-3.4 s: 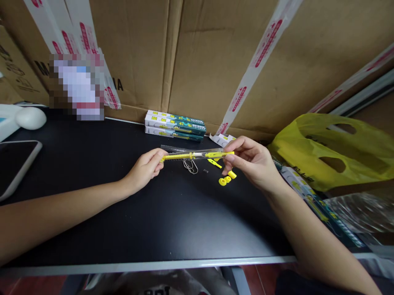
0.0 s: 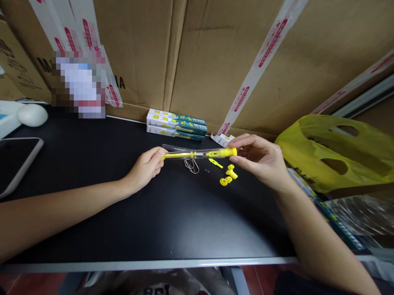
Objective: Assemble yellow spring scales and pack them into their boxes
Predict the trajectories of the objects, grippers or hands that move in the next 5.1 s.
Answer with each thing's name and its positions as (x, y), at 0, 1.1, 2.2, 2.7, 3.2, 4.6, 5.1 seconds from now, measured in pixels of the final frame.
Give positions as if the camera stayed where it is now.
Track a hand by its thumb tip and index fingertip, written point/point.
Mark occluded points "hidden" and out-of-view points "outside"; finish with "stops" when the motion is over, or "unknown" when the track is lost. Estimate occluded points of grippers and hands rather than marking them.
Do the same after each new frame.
yellow threaded collar: (229, 152) (231, 154) (231, 157) (229, 153) (223, 157) (220, 149) (221, 152)
small yellow end cap: (228, 179) (228, 179) (228, 179) (228, 179) (228, 179) (229, 179) (242, 148)
right hand: (230, 159)/(230, 148) (234, 152)/(230, 147) (235, 149)/(232, 152) (230, 157)/(236, 156) (221, 159)/(228, 162) (233, 179)/(230, 179) (241, 152)/(244, 147)

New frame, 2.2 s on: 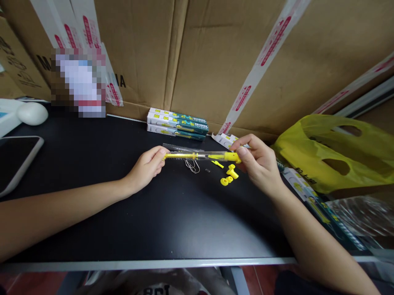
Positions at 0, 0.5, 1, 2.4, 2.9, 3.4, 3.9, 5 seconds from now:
yellow threaded collar: (233, 157) (230, 153) (224, 156) (221, 148) (222, 151) (223, 155) (223, 155) (222, 158)
small yellow end cap: (229, 179) (229, 179) (229, 179) (230, 179) (244, 147) (236, 155) (235, 156) (233, 159)
right hand: (237, 148)/(234, 152) (232, 157)/(238, 155) (222, 159)/(229, 162) (234, 179)/(230, 179) (243, 152)/(245, 146) (234, 161)/(237, 155) (233, 164)/(236, 157) (231, 158)/(236, 165)

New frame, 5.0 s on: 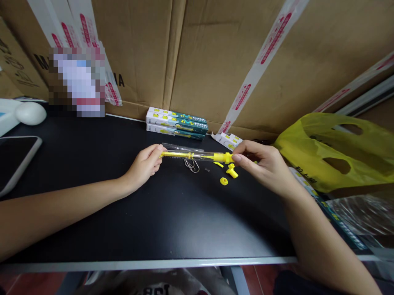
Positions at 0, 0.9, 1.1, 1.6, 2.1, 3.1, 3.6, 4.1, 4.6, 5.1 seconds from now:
right hand: (230, 157)/(236, 164) (229, 156)/(234, 167) (234, 154)/(236, 169) (230, 159)/(233, 160) (227, 162)/(232, 163) (232, 151)/(233, 170) (228, 156)/(230, 169) (229, 157)/(232, 157) (232, 152)/(230, 165) (227, 156)/(228, 168)

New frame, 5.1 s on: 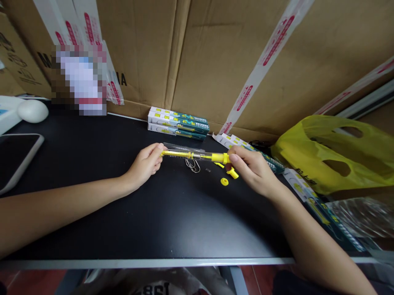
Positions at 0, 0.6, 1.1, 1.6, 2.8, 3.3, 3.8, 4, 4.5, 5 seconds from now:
yellow threaded collar: (220, 157) (219, 155) (219, 154) (219, 158) (219, 155) (219, 158) (219, 157) (219, 159) (218, 154) (225, 149)
small yellow end cap: (229, 158) (230, 156) (231, 155) (228, 158) (230, 156) (228, 158) (229, 157) (227, 159) (229, 156) (235, 148)
left hand: (163, 146)/(166, 153) (162, 145)/(166, 153) (163, 144)/(167, 152) (164, 146)/(167, 153) (163, 145)/(167, 153) (164, 146)/(167, 153) (163, 145)/(166, 153) (163, 146)/(166, 154) (164, 144)/(165, 153) (173, 151)/(173, 162)
right hand: (228, 156)/(230, 169) (228, 157)/(229, 161) (233, 153)/(230, 162) (227, 157)/(229, 169) (231, 156)/(228, 164) (227, 156)/(229, 173) (225, 160)/(228, 161) (226, 158)/(227, 169) (222, 163)/(221, 151) (229, 152)/(226, 145)

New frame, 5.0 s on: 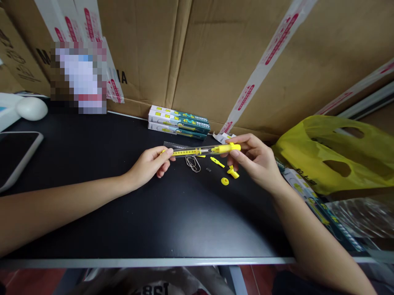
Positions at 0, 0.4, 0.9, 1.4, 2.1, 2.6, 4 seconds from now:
yellow threaded collar: (226, 148) (226, 150) (224, 151) (223, 149) (216, 151) stops
small yellow end cap: (237, 147) (237, 149) (235, 151) (233, 149) (224, 152) stops
left hand: (174, 150)/(173, 161) (172, 148)/(172, 163) (169, 147)/(166, 167) (165, 144)/(171, 146) (162, 140)/(155, 144) (165, 144)/(156, 147) (165, 141)/(157, 147)
right hand: (230, 151)/(227, 145) (231, 153)/(228, 146) (228, 155)/(226, 148) (227, 149)/(225, 146) (219, 152)/(228, 149) (219, 152)/(230, 150) (221, 155)/(230, 146)

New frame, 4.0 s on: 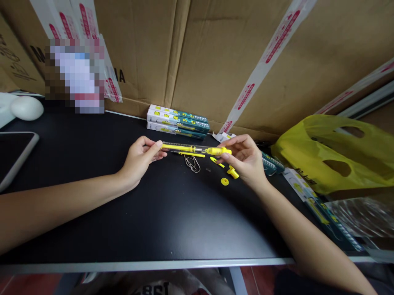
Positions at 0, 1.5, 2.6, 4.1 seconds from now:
right hand: (221, 156)/(230, 146) (217, 156)/(220, 151) stops

